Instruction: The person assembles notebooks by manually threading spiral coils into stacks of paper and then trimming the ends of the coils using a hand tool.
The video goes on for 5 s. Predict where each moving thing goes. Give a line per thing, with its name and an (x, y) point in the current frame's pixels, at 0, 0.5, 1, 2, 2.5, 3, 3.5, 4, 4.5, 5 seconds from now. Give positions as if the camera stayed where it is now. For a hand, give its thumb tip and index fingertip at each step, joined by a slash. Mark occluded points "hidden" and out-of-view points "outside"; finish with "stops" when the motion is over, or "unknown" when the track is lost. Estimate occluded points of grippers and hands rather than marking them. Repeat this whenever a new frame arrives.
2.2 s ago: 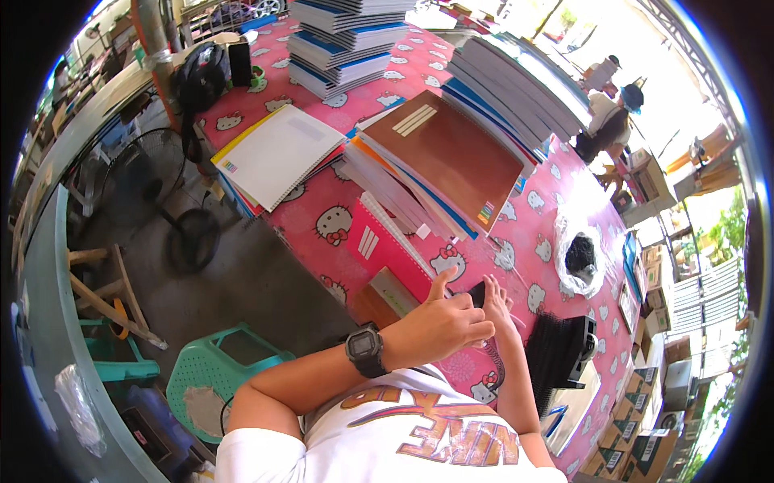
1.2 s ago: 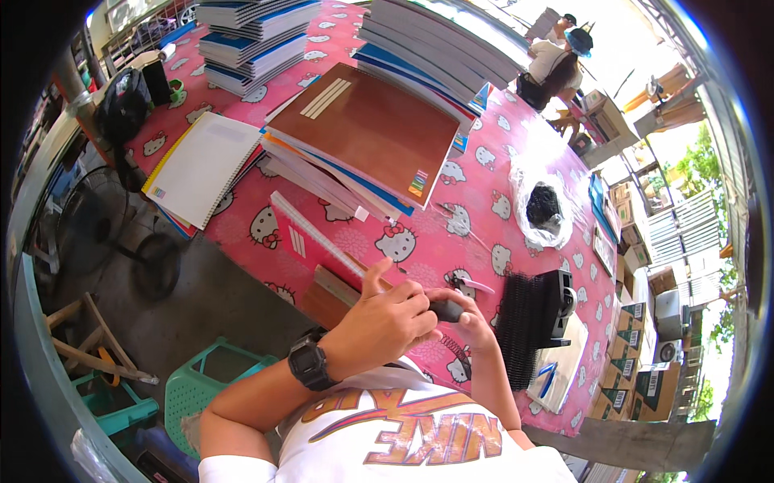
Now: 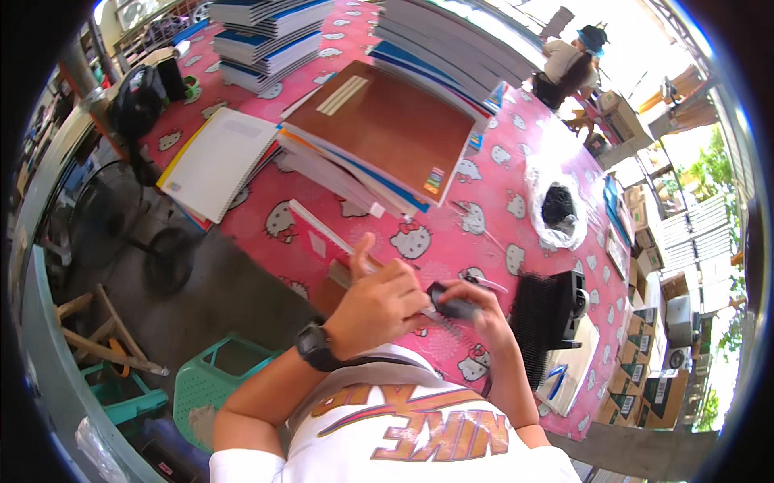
pink notebook: (342, 256) (342, 257) (341, 264) (343, 251) (338, 251) (358, 272) (363, 284) (373, 284) (379, 296) (393, 301)
black rubber pad: (452, 302) (479, 325) (495, 306) (473, 311) (432, 298) (416, 259) (422, 263) (434, 274) (404, 276) (396, 250)
black spiral coil: (447, 326) (477, 332) (479, 344) (461, 342) (459, 352) (437, 336) (417, 337) (414, 321) (412, 346) (399, 329)
left hand: (423, 317)/(419, 309) (441, 318)/(454, 309) (435, 329)/(442, 317) (402, 309)/(390, 285) (397, 303)/(399, 262) (390, 297)/(372, 219) (339, 254)/(328, 221) (345, 254)/(337, 217) (346, 259)/(344, 226) (348, 255)/(351, 230)
right hand: (477, 325)/(445, 303) (505, 319)/(467, 318) (517, 313)/(479, 290) (474, 325)/(443, 294) (448, 302)/(421, 275) (424, 285)/(411, 258) (440, 301)/(410, 270) (442, 287)/(410, 262) (421, 302)/(390, 268) (419, 282)/(389, 254)

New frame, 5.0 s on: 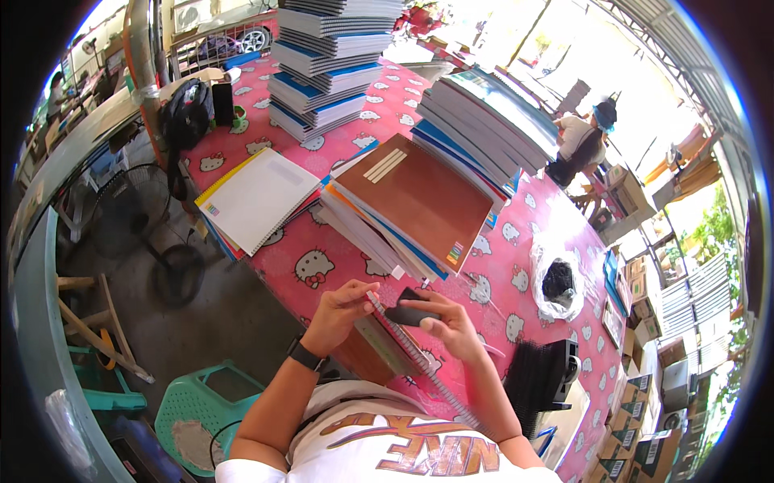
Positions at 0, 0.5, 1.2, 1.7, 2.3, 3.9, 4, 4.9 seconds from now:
pink notebook: (409, 350) (452, 364) (446, 360) (228, 184) (269, 199) stops
brown notebook: (417, 198) (417, 198) (417, 198) (417, 198) (417, 198) (371, 301) (360, 294) (417, 304)
black rubber pad: (411, 309) (470, 343) stops
black spiral coil: (423, 365) (472, 367) (460, 335) (261, 131) (338, 160) hidden hidden hidden
wooden slotted stand: (375, 348) (375, 348) (375, 348) (362, 341) (397, 330) (421, 346) stops
left hand: (372, 307)/(378, 286) (413, 330)/(422, 313) (430, 330)/(434, 319) (190, 192)/(173, 201) (421, 260)/(430, 237) (334, 283)/(335, 275) (333, 280)/(334, 269) (450, 360)/(456, 304)
right hand: (435, 334)/(410, 310) (478, 347)/(486, 316) (440, 351)/(458, 317) (390, 361)/(399, 325) (401, 338)/(408, 315) (411, 372)/(412, 364) (428, 367)/(428, 360) (523, 346)/(526, 337)

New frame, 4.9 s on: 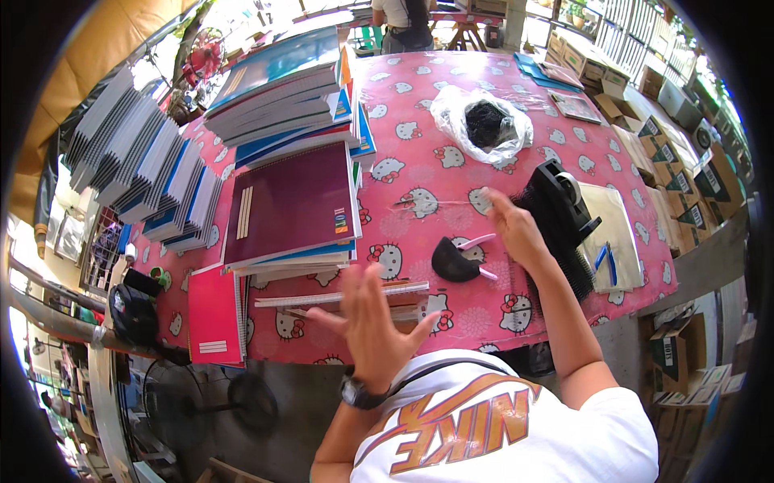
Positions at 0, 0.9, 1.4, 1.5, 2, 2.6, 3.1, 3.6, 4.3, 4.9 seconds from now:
black rubber pad: (453, 261) (453, 261) (453, 261) (453, 261) (453, 261) (453, 261) (434, 235) (416, 245) (426, 289) (423, 303)
pink-handled cutters: (476, 255) (476, 255) (476, 255) (476, 255) (460, 249) (449, 231) hidden hidden (424, 248) (424, 248)
black spiral coil: hidden (508, 276) (423, 301) (420, 299) (488, 318) (480, 310) (476, 293) (463, 292) (463, 315) (448, 319)
left hand: (420, 306)/(365, 268) (409, 309)/(409, 304) (412, 306)/(407, 297) (413, 306)/(407, 297) (420, 310)/(415, 302) (416, 302)/(408, 302) (419, 306)/(411, 299) (421, 299)/(414, 298) (425, 325)/(402, 314) (415, 317)/(392, 308)
right hand: (492, 216)/(487, 205) (437, 297)/(424, 292) (443, 311)/(423, 296) (441, 309)/(418, 288) (445, 266)/(464, 238) (446, 262)/(441, 251) (446, 255)/(429, 229) (431, 271)/(415, 241) (472, 316)/(441, 297) (468, 299)/(435, 294)

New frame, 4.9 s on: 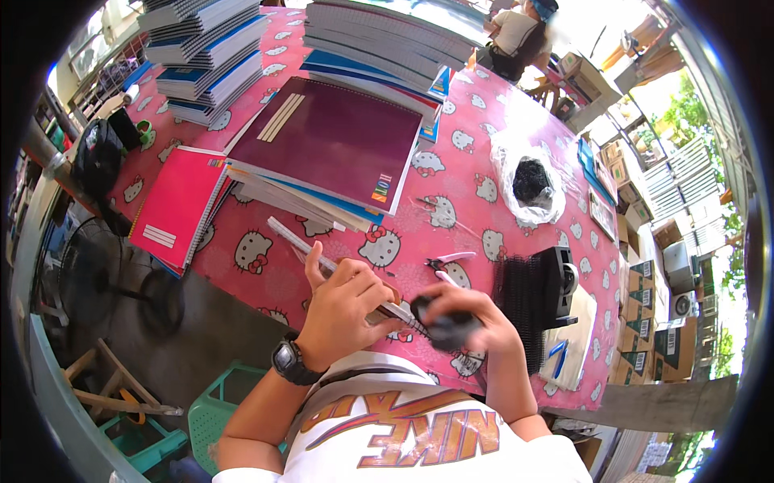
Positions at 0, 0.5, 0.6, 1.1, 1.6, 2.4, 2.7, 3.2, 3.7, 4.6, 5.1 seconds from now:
brown notebook: (333, 272) (324, 267) (320, 269) (327, 274) (333, 300) (357, 306) (351, 308) (365, 322) (380, 320) (409, 323) (399, 344)
black rubber pad: (447, 325) (422, 291) (438, 301) (414, 308) (385, 283) (403, 281) (396, 314) (382, 277) (376, 260) (440, 243) (440, 243)
black spiral coil: (441, 344) (444, 339) (438, 338) (455, 354) (430, 338) (407, 323) (440, 354) (412, 348) (409, 326) (418, 294) (414, 311)
left hand: (405, 324)/(389, 304) (393, 317)/(377, 285) (391, 317)/(376, 282) (371, 301)/(367, 246) (371, 299)/(352, 237) (323, 273)/(312, 257) (335, 293)/(321, 276) (332, 282)/(326, 268) (325, 273)/(325, 258) (404, 298)/(406, 280) (405, 316)/(401, 309)
right hand: (476, 338)/(437, 313) (449, 325)/(418, 296) (450, 318)/(417, 289) (435, 311)/(409, 285) (404, 305)/(378, 269) (401, 304)/(383, 274) (396, 328)/(379, 288) (386, 313)/(373, 280) (373, 292)/(363, 264) (420, 317)/(429, 287) (400, 330)/(423, 306)

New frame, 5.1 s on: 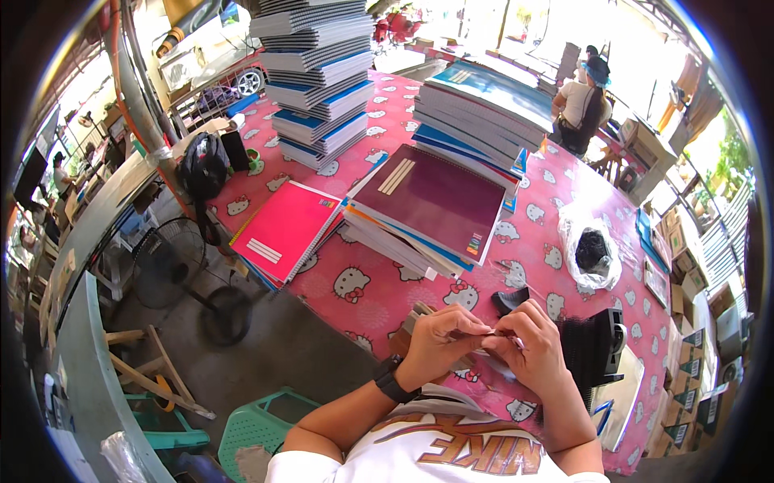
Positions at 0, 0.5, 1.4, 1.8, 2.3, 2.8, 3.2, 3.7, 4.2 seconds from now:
brown notebook: (486, 344) (482, 337) (222, 219) (275, 226) (286, 227) stops
orange notebook: hidden hidden hidden hidden hidden (462, 243) (467, 210) (512, 245) (528, 281)
purple notebook: (432, 202) (432, 202) (432, 202) (432, 202) (442, 197) (432, 193) (418, 180) (433, 194) (439, 204)
left hand: (485, 340)/(483, 332) (483, 340)/(479, 327) (277, 148)/(265, 156) (311, 214)/(298, 203) (456, 261)/(463, 245) (452, 227)/(446, 225) (419, 192)/(418, 199) (454, 230)/(453, 225) (461, 272)/(453, 217)
right hand: (483, 345)/(501, 329) (485, 345)/(495, 329) (542, 327)/(545, 316) (517, 341)/(518, 334) (479, 293)/(478, 283) (475, 247)/(481, 250) (465, 240)/(480, 238) (532, 282)/(533, 266) (562, 360)/(564, 351)

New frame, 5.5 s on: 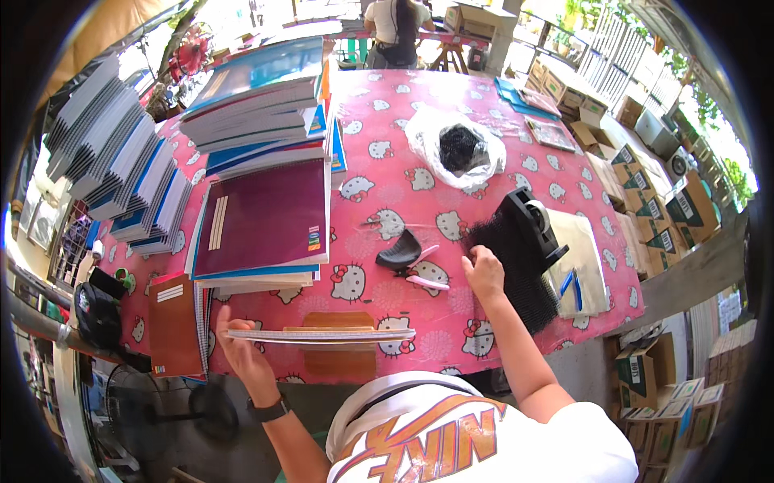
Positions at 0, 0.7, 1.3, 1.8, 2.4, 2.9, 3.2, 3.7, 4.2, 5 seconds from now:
orange notebook: (322, 336) (309, 330) (307, 328) (297, 325) (286, 329) (286, 329) (285, 325) (291, 327) (291, 330) (286, 333)
black rubber pad: (399, 252) (399, 252) (399, 252) (399, 252) (399, 252) (401, 249) (396, 246) (420, 318) (408, 324) (416, 309)
black spiral coil: hidden (481, 311) (443, 329) (433, 323) (439, 333) (435, 349) (442, 350) (452, 349) (426, 349) (426, 333)
left hand: (236, 339)/(220, 312) (414, 355)/(371, 311) (397, 344)/(396, 332) (400, 334)/(396, 328) (412, 332)/(411, 325) (415, 337)/(414, 335) (419, 337)/(416, 332) (411, 347)/(397, 338) (380, 349)/(370, 344) (377, 339)/(361, 336)
right hand: (457, 263)/(464, 259) (466, 273)/(455, 266) (428, 337)/(419, 324) (436, 327)/(423, 321) (440, 316)/(429, 306) (398, 266)/(409, 226) (391, 260)/(404, 231) (446, 312)/(408, 315) (450, 332)/(414, 328) (421, 331)/(402, 310)

